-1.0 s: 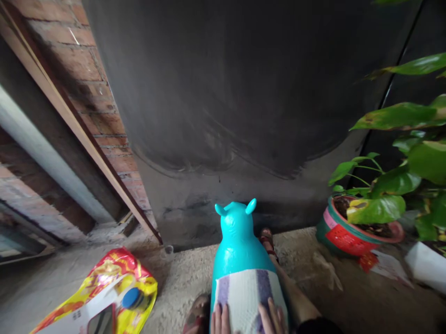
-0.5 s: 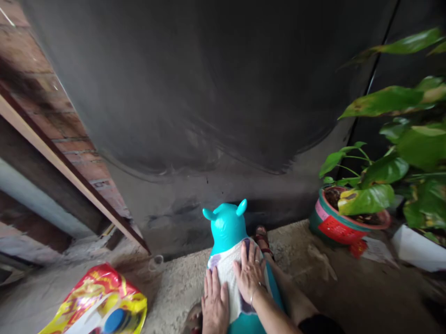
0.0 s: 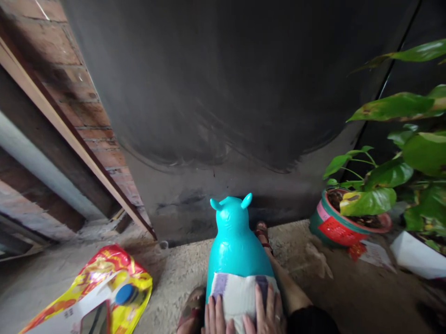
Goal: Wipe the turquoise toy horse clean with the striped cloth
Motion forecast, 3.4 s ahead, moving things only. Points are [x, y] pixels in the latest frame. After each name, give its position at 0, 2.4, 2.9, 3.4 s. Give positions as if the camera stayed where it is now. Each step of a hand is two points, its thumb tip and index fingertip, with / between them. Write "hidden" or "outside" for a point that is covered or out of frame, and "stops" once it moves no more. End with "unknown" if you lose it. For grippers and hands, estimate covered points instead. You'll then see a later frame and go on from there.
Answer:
white and purple striped cloth: [242, 299] [253, 314] [247, 251] [245, 293]
right hand: [248, 309]/[257, 284] [291, 309]/[273, 294] [288, 246]/[284, 251] [278, 306]/[268, 302]

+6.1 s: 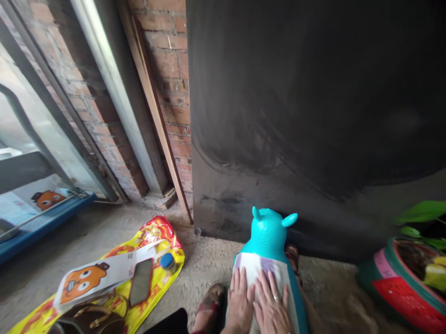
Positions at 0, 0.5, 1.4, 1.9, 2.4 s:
white and purple striped cloth: [260, 283] [259, 291] [255, 302] [256, 292] [257, 294]
left hand: [249, 284]/[241, 269] [238, 287]/[230, 273] [243, 301]/[235, 290] [245, 300]/[235, 282] unknown
right hand: [258, 303]/[253, 283] [253, 308]/[246, 290] [247, 327]/[243, 309] [253, 319]/[245, 298] [264, 300]/[274, 285]

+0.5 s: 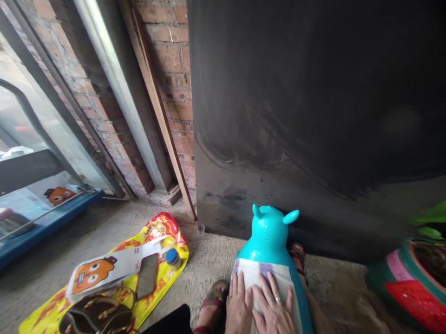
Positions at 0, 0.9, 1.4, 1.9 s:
white and purple striped cloth: [262, 289] [259, 301] [259, 291] [260, 293]
left hand: [241, 286]/[233, 271] [246, 300]/[238, 288] [248, 299]/[238, 280] unknown
right hand: [256, 307]/[250, 288] [250, 326]/[246, 308] [256, 318]/[248, 297] [268, 299]/[278, 284]

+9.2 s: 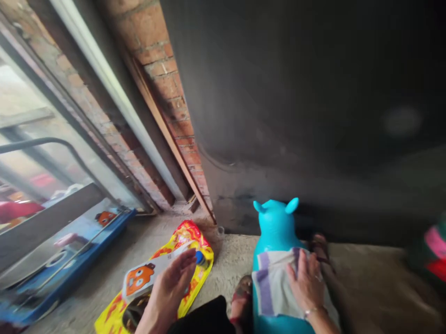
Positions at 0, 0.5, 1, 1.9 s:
white and purple striped cloth: [287, 283] [286, 279] [291, 292] [282, 274]
left hand: [197, 265]/[196, 253] [278, 291]/[271, 272] [273, 285]/[263, 272] [268, 273]/[259, 261]
right hand: [292, 264]/[302, 253] [290, 284]/[290, 266] [300, 294]/[300, 276] [283, 281]/[274, 263]

